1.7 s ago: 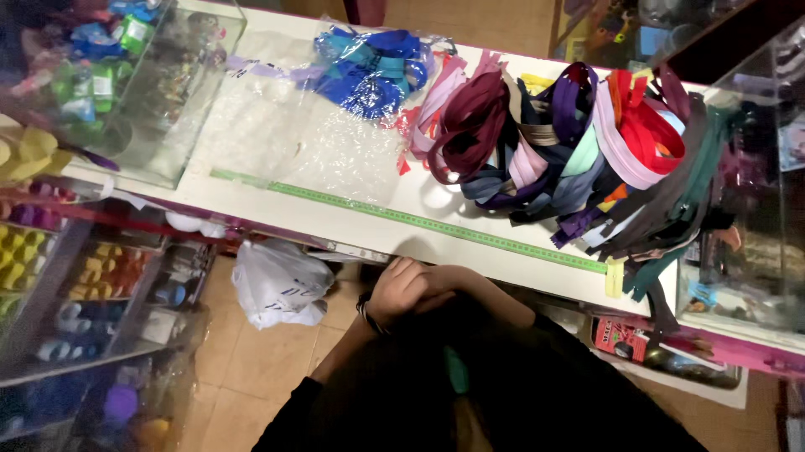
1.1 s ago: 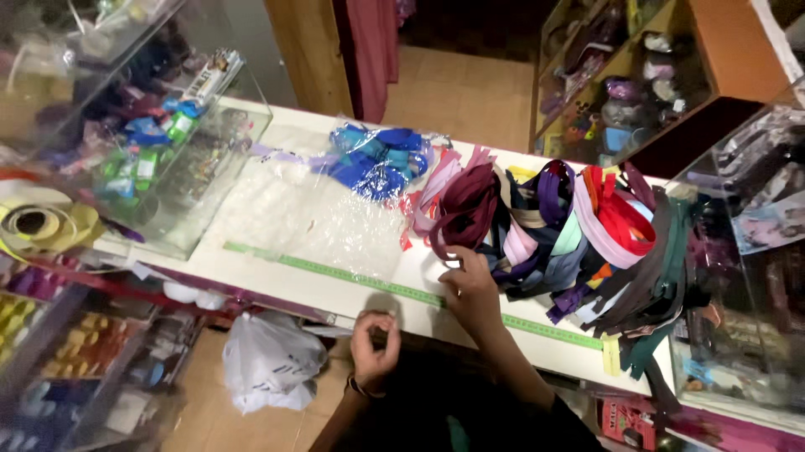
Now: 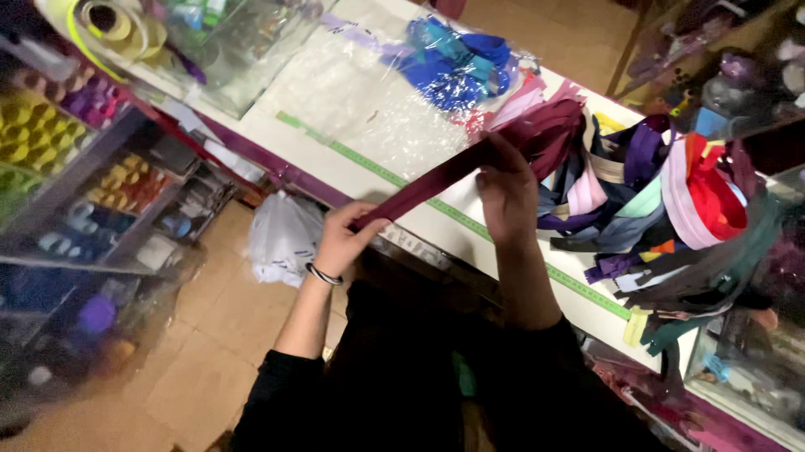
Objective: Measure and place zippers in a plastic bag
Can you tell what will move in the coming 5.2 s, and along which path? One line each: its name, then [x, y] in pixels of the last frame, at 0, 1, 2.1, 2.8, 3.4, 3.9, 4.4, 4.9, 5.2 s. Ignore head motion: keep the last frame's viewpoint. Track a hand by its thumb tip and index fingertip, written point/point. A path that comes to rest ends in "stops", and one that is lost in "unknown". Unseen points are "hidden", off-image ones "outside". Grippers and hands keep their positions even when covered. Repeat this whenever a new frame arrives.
maroon zipper: [455, 168] [367, 174] [388, 199] [337, 162] [360, 167] [357, 174] [371, 169] [386, 188] [384, 181]
left hand: [388, 220]/[383, 206] [271, 159]/[272, 156] [301, 149]/[303, 152] [262, 127]/[259, 134] [324, 148]/[295, 137] [435, 207]/[431, 199] [393, 186]/[391, 189] [288, 140]/[286, 145] [294, 141]/[297, 140]
right hand: [483, 166]/[488, 133] [469, 214]/[471, 209] [308, 161]/[308, 175] [409, 205]/[423, 221] [448, 196]/[446, 214] [440, 213]/[440, 200] [455, 222]/[451, 219] [481, 238]/[475, 234] [480, 228]/[475, 226]

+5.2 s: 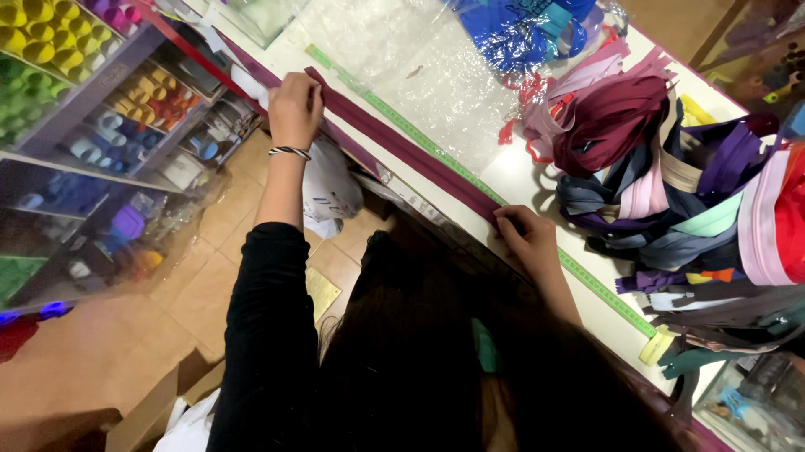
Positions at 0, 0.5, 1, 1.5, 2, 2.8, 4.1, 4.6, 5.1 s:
maroon zipper: [405, 151] [398, 140] [388, 135] [387, 134] [383, 130] [413, 107] [428, 169] [429, 115] [387, 102]
clear plastic bag with blue zippers: [481, 69] [481, 69] [481, 69] [481, 69] [481, 69] [481, 69] [469, 45] [459, 30] [450, 24]
left hand: [312, 89]/[316, 89] [299, 77]/[313, 76] [292, 58]/[300, 62] [303, 59]/[302, 56] [314, 112]/[314, 82] [342, 121]/[339, 129] [384, 103]/[386, 87] [379, 61]/[376, 60] [375, 29]/[372, 27]
right hand: [501, 220]/[496, 217] [487, 222]/[488, 215] [472, 214]/[474, 208] [476, 211]/[475, 210] [430, 205]/[438, 187] [393, 183]/[393, 175] [384, 158]/[381, 168] [391, 112]/[393, 118] [346, 120]/[352, 123]

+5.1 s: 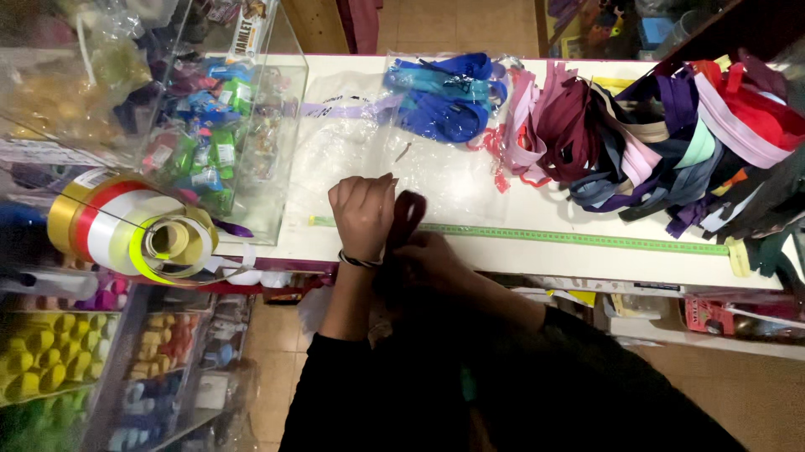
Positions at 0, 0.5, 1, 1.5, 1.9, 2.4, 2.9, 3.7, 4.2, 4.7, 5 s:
maroon zipper: [406, 218] [432, 93] [431, 116] stops
maroon zipper: hidden hidden hidden [583, 144] [583, 159] [496, 206] [461, 221] [493, 219] [507, 230] [439, 253] [486, 262]
clear plastic bag with blue zippers: [434, 141] [446, 135] [454, 139] [470, 154] stops
left hand: [390, 179]/[389, 179] [397, 191]/[395, 192] [456, 245]/[442, 214] [569, 238]/[574, 223] [557, 227]/[555, 214] [406, 261]/[396, 253] [409, 241]/[397, 242] [496, 254]/[497, 244] [449, 277]/[454, 274] [380, 238]/[378, 246] [481, 233]/[470, 233]
right hand: [391, 253]/[393, 252] [411, 121]/[420, 107] [500, 238]/[485, 235] [572, 181]/[577, 172] [602, 159]/[608, 154] [611, 146]/[645, 145] [528, 240]/[526, 227] [488, 259]/[484, 256] [513, 251]/[522, 254] [530, 215]/[533, 220] [488, 280]/[479, 240]

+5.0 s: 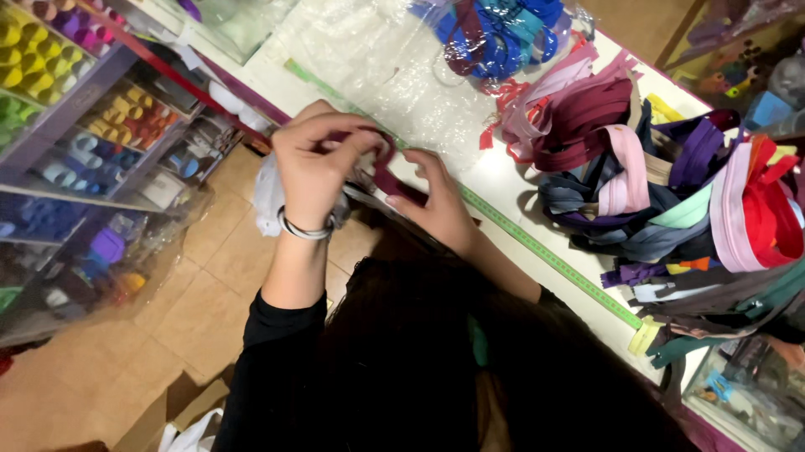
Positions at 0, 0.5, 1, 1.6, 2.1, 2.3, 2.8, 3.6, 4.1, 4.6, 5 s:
maroon zipper: [385, 173] [403, 165] [408, 170] [398, 173] [410, 167] [411, 172] [405, 169] [406, 176] [405, 176] [397, 172] [392, 172]
left hand: [382, 131]/[370, 122] [294, 82]/[291, 87] [318, 100]/[314, 107] [326, 102]/[321, 113] [318, 88]/[312, 98] [325, 92]/[316, 109] [326, 97]/[320, 108] [324, 102]/[313, 120] [318, 97]/[309, 114] [309, 89]/[300, 105] [305, 98]/[276, 81]
right hand: [387, 199]/[404, 158] [448, 191]/[449, 203] [406, 181]/[412, 178] [414, 187]/[428, 200] [470, 202]/[474, 207] [448, 191]/[442, 190] [423, 186]/[416, 170] [438, 194]/[418, 199] [482, 221]/[465, 231] [486, 230]/[471, 238] [488, 222]/[471, 229]

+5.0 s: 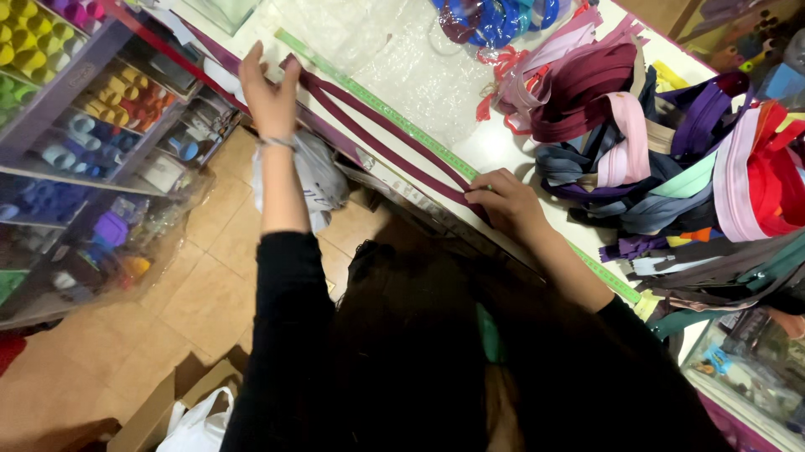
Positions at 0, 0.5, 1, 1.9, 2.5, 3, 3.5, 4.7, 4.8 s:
maroon zipper: [387, 141] [385, 129] [387, 131] [377, 127] [382, 127] [375, 114] [377, 112] [372, 139] [384, 113]
left hand: [297, 64]/[267, 46] [480, 194]/[480, 178] [467, 174]/[464, 163] [258, 67]/[263, 68] [281, 79]/[287, 67] [276, 49]/[286, 43] [279, 42]/[283, 38] [317, 99]/[319, 100] [329, 102]/[328, 98]
right hand: [486, 192]/[469, 199] [472, 186]/[473, 191] [481, 185]/[487, 167] [482, 191]/[480, 191] [477, 205]/[475, 202] [474, 207]/[470, 200] [473, 201]/[469, 194] [427, 190]/[432, 186] [409, 178]/[411, 175]

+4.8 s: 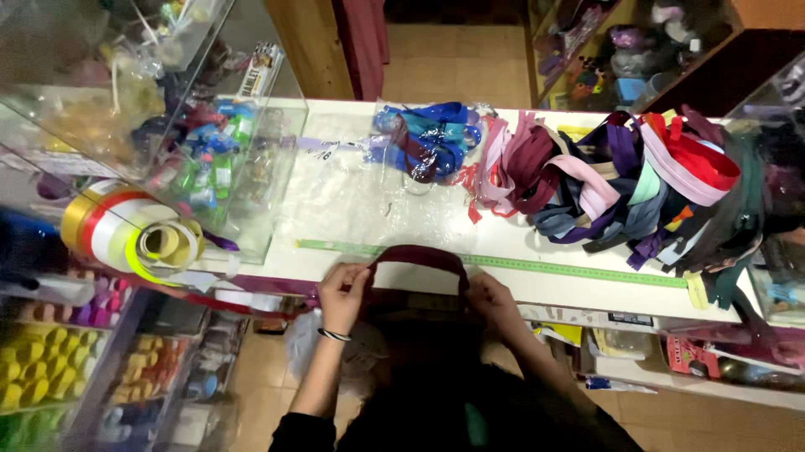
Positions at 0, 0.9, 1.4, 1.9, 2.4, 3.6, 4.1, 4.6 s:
maroon zipper: [419, 255] [392, 256] [402, 210] [421, 149] stops
maroon zipper: hidden hidden hidden hidden [531, 161] [451, 253] [497, 262] [528, 256]
clear plastic bag with blue zippers: [418, 178] [411, 177] [406, 174] [421, 171] [434, 180] stops
left hand: [368, 269]/[367, 267] [374, 222]/[374, 219] [366, 201]/[368, 202] [363, 227]/[369, 211] [492, 213]/[507, 203] [372, 246]/[369, 236] [456, 242]/[454, 230] [484, 249]/[478, 235]
right hand: [462, 290]/[461, 288] [398, 286]/[399, 291] [392, 221]/[394, 225] [385, 230]/[386, 206] [523, 213]/[520, 188] [521, 263]/[520, 260] [475, 245]/[473, 233] [469, 259]/[473, 257]

